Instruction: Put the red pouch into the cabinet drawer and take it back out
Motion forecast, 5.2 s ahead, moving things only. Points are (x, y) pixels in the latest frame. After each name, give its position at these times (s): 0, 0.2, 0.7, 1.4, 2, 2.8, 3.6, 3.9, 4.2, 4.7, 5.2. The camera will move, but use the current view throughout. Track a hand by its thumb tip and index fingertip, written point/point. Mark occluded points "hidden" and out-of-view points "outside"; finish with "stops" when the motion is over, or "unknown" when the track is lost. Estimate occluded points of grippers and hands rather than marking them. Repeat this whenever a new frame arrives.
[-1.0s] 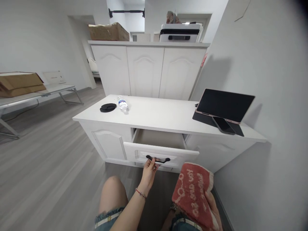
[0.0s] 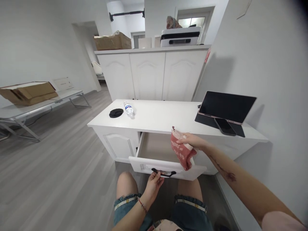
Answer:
red patterned cloth: (183, 151) (171, 147) (153, 157) (159, 146) (162, 139) hidden (166, 159) (161, 159) (161, 156) (169, 147) (201, 148)
left hand: (160, 172)/(159, 174) (159, 174)/(159, 176) (159, 177)/(159, 179) (160, 177)/(160, 179) (160, 177)/(160, 178) (160, 177)/(160, 180) (160, 177)/(160, 179) (160, 177)/(160, 180) (160, 177)/(160, 179) (160, 176)/(160, 179) (161, 172)/(159, 176)
right hand: (177, 142)/(175, 140) (166, 143)/(164, 141) (154, 168)/(154, 166) unknown

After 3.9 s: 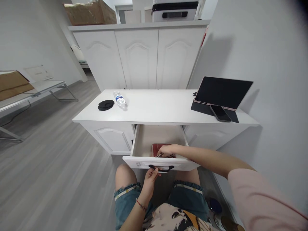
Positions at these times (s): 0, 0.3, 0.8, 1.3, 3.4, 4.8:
red patterned cloth: (158, 150) (158, 147) (165, 137) (200, 138) (152, 157) (173, 163)
white drawer with black handle: (162, 162) (161, 162) (162, 162) (162, 157) (175, 155) (163, 152)
left hand: (158, 168)/(158, 171) (158, 168)/(158, 170) (158, 168)/(158, 170) (158, 163)/(157, 167) (156, 162)/(158, 158) (152, 162)/(153, 164)
right hand: (163, 158)/(159, 159) (159, 152)/(157, 153) (163, 135)/(162, 135) (211, 134)/(208, 127) (154, 167)/(145, 163) (174, 164)/(175, 159)

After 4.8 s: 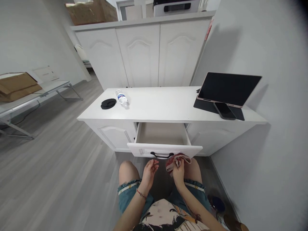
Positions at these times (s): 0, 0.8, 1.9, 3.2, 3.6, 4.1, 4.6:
red patterned cloth: (174, 161) (146, 163) (147, 153) hidden (186, 162) (174, 160) (163, 174)
white drawer with black handle: (163, 149) (163, 149) (163, 149) (163, 149) (163, 148) (162, 143) (162, 136)
left hand: (153, 160)/(155, 162) (146, 175)/(146, 177) (146, 176)/(147, 178) (160, 156)/(158, 159) (160, 154)/(159, 155) (160, 148)/(158, 149) (160, 139)/(157, 142)
right hand: (175, 162)/(177, 156) (151, 158)/(152, 157) (153, 158)/(150, 151) unknown

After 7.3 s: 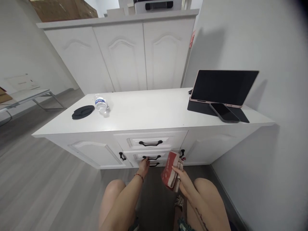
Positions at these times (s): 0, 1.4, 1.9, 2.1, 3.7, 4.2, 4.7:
red patterned cloth: (172, 170) hidden (179, 169) (178, 170) (142, 158) (154, 155) (160, 156)
white drawer with black handle: (152, 156) (151, 172) (153, 185) (152, 189) (149, 191) (151, 191) (151, 194)
left hand: (149, 157)/(147, 158) (150, 175)/(151, 175) (150, 189)/(151, 187) (150, 194)/(151, 192) (151, 194)/(153, 198) stops

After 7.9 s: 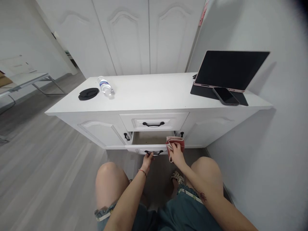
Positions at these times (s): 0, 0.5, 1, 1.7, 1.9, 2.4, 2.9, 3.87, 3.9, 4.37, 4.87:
red patterned cloth: (175, 144) (162, 144) (142, 145) (144, 152) (150, 152) (164, 151) (173, 152) (154, 160) (154, 160) (145, 158) (136, 154)
white drawer with black handle: (154, 148) (151, 149) (156, 150) (156, 151) (160, 150) (152, 151) stops
left hand: (154, 152)/(153, 155) (154, 153)/(152, 156) (147, 161)/(147, 158) (151, 165)/(150, 162) (153, 165)/(152, 163) (154, 166)/(153, 164) (151, 168)/(150, 167) (149, 169)/(147, 168) (149, 169)/(147, 168) (148, 169)/(147, 169) (146, 171)/(146, 169)
right hand: (170, 148)/(168, 144) (158, 152)/(154, 147) (141, 155)/(136, 151) (142, 160)/(140, 158) (148, 160)/(145, 157) (164, 157)/(160, 153) (170, 158)/(169, 152) (157, 156)/(158, 157) (156, 157)/(158, 157) (150, 156)/(150, 154) (141, 154)/(140, 150)

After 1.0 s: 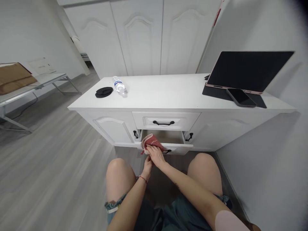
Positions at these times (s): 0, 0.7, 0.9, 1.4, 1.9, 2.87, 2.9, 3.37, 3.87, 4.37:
red patterned cloth: (151, 142) (152, 149) (158, 150) (173, 150) (181, 152) (162, 158) (162, 158) (153, 156) (144, 151) (156, 152)
left hand: (155, 159)/(155, 156) (159, 163)/(158, 160) (161, 162)/(160, 161) (162, 164)/(160, 162) (159, 166)/(158, 165) (156, 167)/(155, 166) stops
right hand: (150, 152)/(145, 148) (150, 157)/(148, 155) (156, 157)/(153, 155) (172, 156)/(168, 152) (178, 158)/(177, 151) (165, 155)/(166, 156) (164, 155)/(165, 156) (158, 155)/(158, 152) (149, 152)/(148, 148) (164, 155)/(161, 147)

